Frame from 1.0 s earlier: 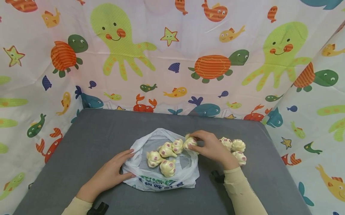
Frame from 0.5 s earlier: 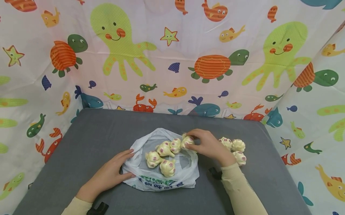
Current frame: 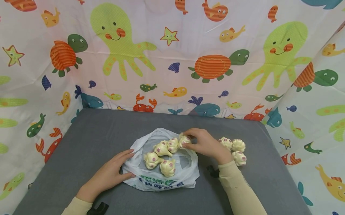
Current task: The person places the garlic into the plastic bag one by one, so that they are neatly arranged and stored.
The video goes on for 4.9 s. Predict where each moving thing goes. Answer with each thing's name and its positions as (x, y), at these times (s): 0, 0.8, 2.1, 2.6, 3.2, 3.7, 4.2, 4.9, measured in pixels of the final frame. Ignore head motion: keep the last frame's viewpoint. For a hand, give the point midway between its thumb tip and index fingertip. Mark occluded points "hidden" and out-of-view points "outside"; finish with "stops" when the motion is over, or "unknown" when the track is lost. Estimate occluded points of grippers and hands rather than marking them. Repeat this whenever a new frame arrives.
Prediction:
garlic bulb: (184, 142) (178, 143) (174, 146) stops
garlic bulb: (172, 145) (167, 144) (163, 142) stops
garlic bulb: (162, 149) (155, 147) (152, 145) stops
right hand: (184, 140) (178, 141) (173, 143) (174, 143) (176, 142) (182, 138) (191, 134) (200, 133)

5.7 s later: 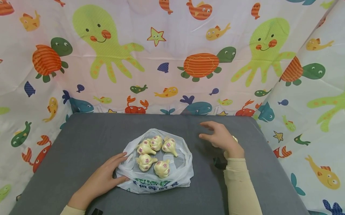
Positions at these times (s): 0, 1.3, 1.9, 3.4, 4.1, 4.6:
right hand: (201, 130) (209, 132) (211, 134) (211, 138) (211, 138) (208, 137)

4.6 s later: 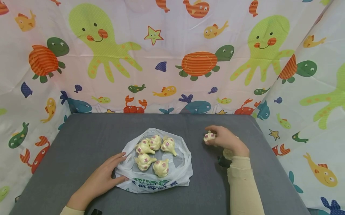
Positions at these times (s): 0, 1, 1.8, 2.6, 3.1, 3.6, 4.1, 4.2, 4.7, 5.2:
garlic bulb: (210, 138) (204, 137) (201, 138) (195, 138) (189, 140) (185, 142) (182, 144) (181, 144) (180, 145) (178, 146)
right hand: (206, 136) (201, 134) (198, 135) (191, 137) (186, 139) (182, 141) (179, 143) (179, 143) (177, 144) (175, 146)

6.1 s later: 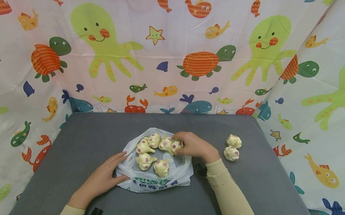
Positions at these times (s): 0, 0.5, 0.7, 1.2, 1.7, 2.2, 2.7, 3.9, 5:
right hand: (174, 146) (173, 146) (173, 146) (173, 146) (173, 146) (173, 144) (175, 142) (204, 127) (221, 127)

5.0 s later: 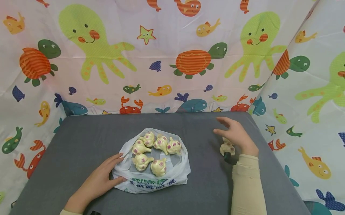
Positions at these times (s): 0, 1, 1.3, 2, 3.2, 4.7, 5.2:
garlic bulb: (227, 140) (227, 140) (227, 140) (229, 137) (228, 137) (221, 133) (213, 133)
right hand: (216, 125) (221, 129) (222, 130) (224, 133) (223, 133) (216, 129) (208, 129)

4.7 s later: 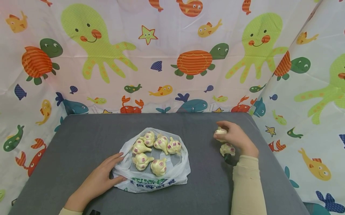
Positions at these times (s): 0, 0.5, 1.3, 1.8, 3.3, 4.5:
garlic bulb: (221, 134) (213, 133) (206, 134) (201, 135) (185, 140) (180, 143)
right hand: (216, 129) (208, 129) (201, 130) (196, 132) (180, 140) (176, 142)

